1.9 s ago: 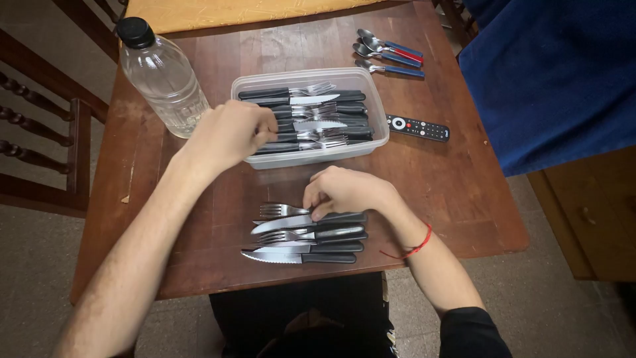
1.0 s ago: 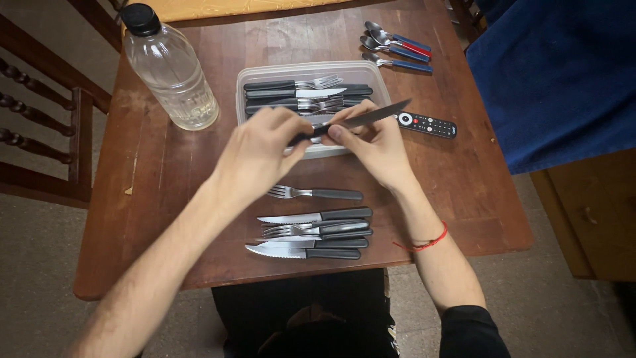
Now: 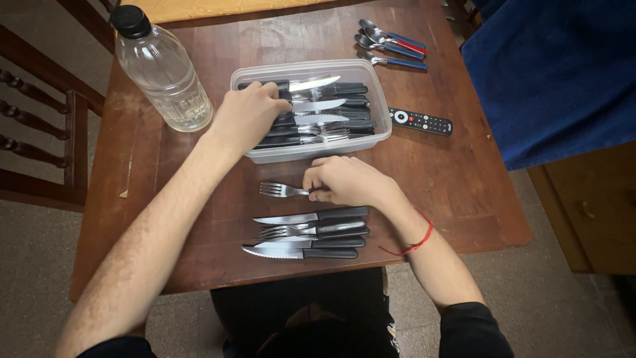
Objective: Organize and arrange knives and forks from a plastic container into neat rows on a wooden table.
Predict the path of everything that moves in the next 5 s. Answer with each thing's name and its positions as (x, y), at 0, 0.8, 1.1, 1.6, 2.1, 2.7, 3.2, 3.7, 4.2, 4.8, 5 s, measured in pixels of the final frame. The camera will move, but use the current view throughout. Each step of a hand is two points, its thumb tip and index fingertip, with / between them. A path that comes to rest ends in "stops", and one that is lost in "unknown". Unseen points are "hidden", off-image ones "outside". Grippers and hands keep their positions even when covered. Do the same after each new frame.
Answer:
black-handled fork: (308, 192) (293, 98) (287, 95) (290, 95) hidden hidden hidden hidden hidden hidden hidden
black-handled knife: (313, 216) (313, 216) (313, 216) (309, 217) (308, 202) (303, 107) (296, 134) stops
black-handled fork: (314, 230) (314, 230) (314, 230) (314, 230) (314, 230) (314, 230) (314, 230) (313, 216) (322, 177) (329, 121) (290, 123)
left hand: (276, 106)/(282, 114) (278, 114)/(288, 102) (269, 96)/(274, 95) (261, 94)/(264, 92) (243, 113)/(245, 104) (273, 126)/(276, 118) (274, 138)/(277, 135) (251, 112)/(253, 109) (230, 104)/(227, 111) (296, 145)/(299, 134) (271, 134)/(275, 132)
right hand: (310, 199)/(315, 191) (311, 148)/(319, 151) (312, 182)/(316, 178) (312, 226)/(313, 213) (318, 206)/(314, 199) (319, 154)/(324, 158) (312, 221)/(313, 208) (321, 213)/(315, 210) (329, 189)/(330, 180) (316, 132)/(323, 131) (326, 171)/(332, 173)

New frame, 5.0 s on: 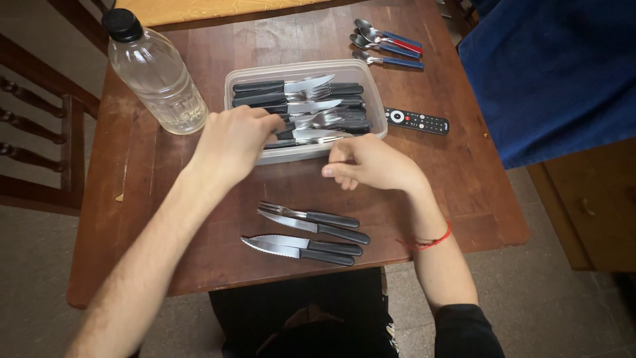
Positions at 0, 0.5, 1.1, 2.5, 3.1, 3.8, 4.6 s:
black-handled fork: (309, 215) (310, 215) (319, 193) (278, 97) (283, 98) hidden hidden
black-handled serrated knife: (315, 227) (315, 227) (315, 227) (315, 227) (312, 217) (265, 90) (266, 94)
left hand: (271, 135)/(275, 133) (274, 141)/(276, 141) (251, 106)/(258, 99) (262, 102)/(264, 97) (228, 103)/(235, 94) (248, 109)/(243, 99) (221, 101)/(223, 97)
right hand: (326, 172)/(333, 174) (313, 214)/(313, 200) (322, 204)/(319, 189) (314, 164)/(324, 171) (312, 225)/(309, 213) (304, 96)/(331, 97) (279, 104)/(276, 104)

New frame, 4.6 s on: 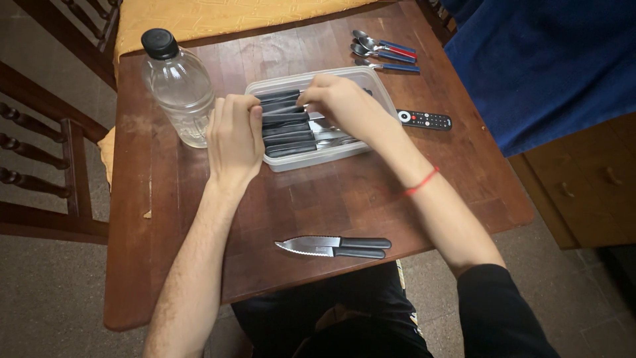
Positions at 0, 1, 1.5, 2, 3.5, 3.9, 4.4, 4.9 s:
black-handled serrated knife: (338, 242) (348, 220) (350, 106) (296, 96) (298, 91) stops
black-handled serrated knife: (332, 252) (332, 252) (332, 252) (332, 252) (358, 191) (354, 121) (308, 115) (304, 126)
left hand: (258, 108)/(256, 104) (268, 112)/(266, 122) (320, 149)/(320, 136) (265, 113)/(260, 91) (328, 152)/(327, 151) (323, 154)/(318, 145) (287, 117)/(289, 101) (259, 107)/(259, 109)
right hand: (305, 108)/(303, 108) (351, 226)/(357, 222) (339, 120)/(350, 113) (306, 99)/(299, 91) (354, 205)/(361, 190) (367, 144)/(377, 144) (332, 127)/(322, 126) (301, 128)/(297, 128)

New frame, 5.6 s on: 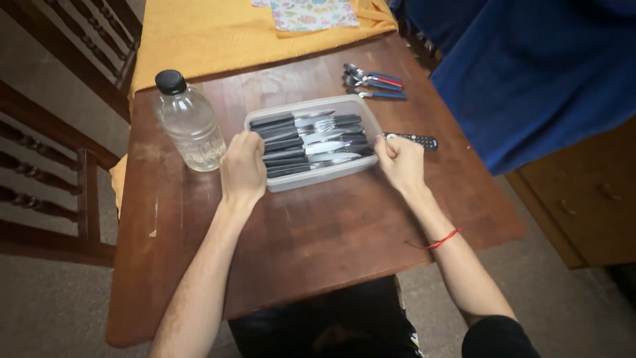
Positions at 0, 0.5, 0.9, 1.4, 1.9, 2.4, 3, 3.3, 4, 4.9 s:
black-handled serrated knife: hidden hidden hidden hidden hidden hidden (298, 113) (342, 113) (341, 214) (335, 234)
black-handled serrated knife: (293, 118) (293, 118) (299, 122) (299, 127) (353, 161) (352, 232) (360, 238) stops
left hand: (255, 144)/(259, 154) (248, 152)/(254, 159) (285, 128)/(285, 126) (298, 111)/(296, 112) (340, 164)/(331, 163) (292, 119)/(293, 116) (298, 113)/(301, 112) (336, 122)/(343, 113) (273, 141)/(275, 132) (293, 115)/(295, 119)
right hand: (377, 139)/(395, 161) (398, 137)/(397, 159) (400, 137)/(398, 151) (394, 143)/(395, 156) (345, 179)/(348, 164) (353, 233)/(350, 228) (357, 224)/(356, 220) (369, 183)/(368, 171) (352, 214)/(349, 210) (347, 236)/(351, 227)

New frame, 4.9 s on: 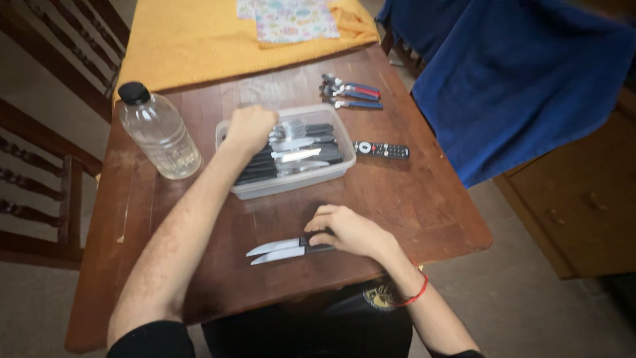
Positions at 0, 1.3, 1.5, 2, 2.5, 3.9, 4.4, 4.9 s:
black-handled fork: hidden hidden hidden hidden (264, 128) (299, 224) stops
black-handled fork: (263, 132) (302, 225) (298, 233) stops
black-handled fork: hidden hidden hidden hidden hidden hidden (266, 131) (281, 106)
left hand: (266, 123)/(269, 126) (233, 157)/(238, 151) (237, 144)/(240, 144) (261, 136)/(261, 134) (259, 130)/(265, 127) (253, 125)/(252, 138) (270, 130)/(272, 135) (283, 116)/(284, 104)
right hand: (307, 243)/(313, 234) (312, 226)/(305, 222) (305, 230)/(302, 228) (314, 224)/(309, 220) (319, 214)/(314, 214) (310, 220)/(303, 217) (313, 217)/(310, 217) (324, 191)/(318, 184)

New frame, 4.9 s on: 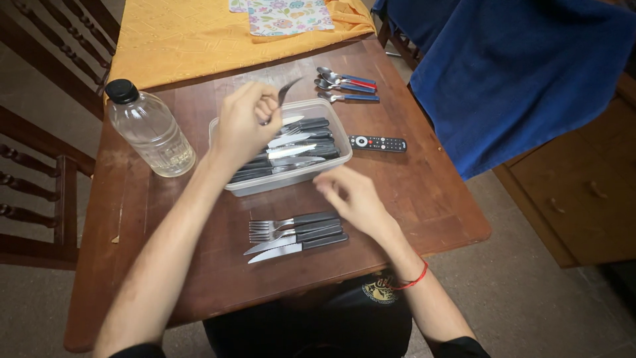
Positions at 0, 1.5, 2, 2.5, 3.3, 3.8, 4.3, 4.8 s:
black-handled fork: (275, 102) (294, 214) stops
black-handled wide-blade knife: (266, 125) (264, 126) (260, 130) (258, 113) (288, 206) stops
black-handled knife: hidden hidden hidden (267, 144) (267, 144) (267, 144) (268, 144) (275, 123)
left hand: (277, 113)/(277, 100) (255, 127)/(256, 128) (254, 127)/(259, 120) (257, 121)/(259, 109) (225, 139)/(224, 129) (240, 136)/(247, 132) (262, 149)/(261, 144) (260, 133)/(269, 122)
right hand: (320, 189)/(314, 181) (304, 200)/(300, 201) (308, 200)/(303, 199) (309, 187)/(303, 181) (300, 204)/(297, 199) (298, 201)/(294, 201) (304, 194)/(301, 194) (308, 184)/(300, 178)

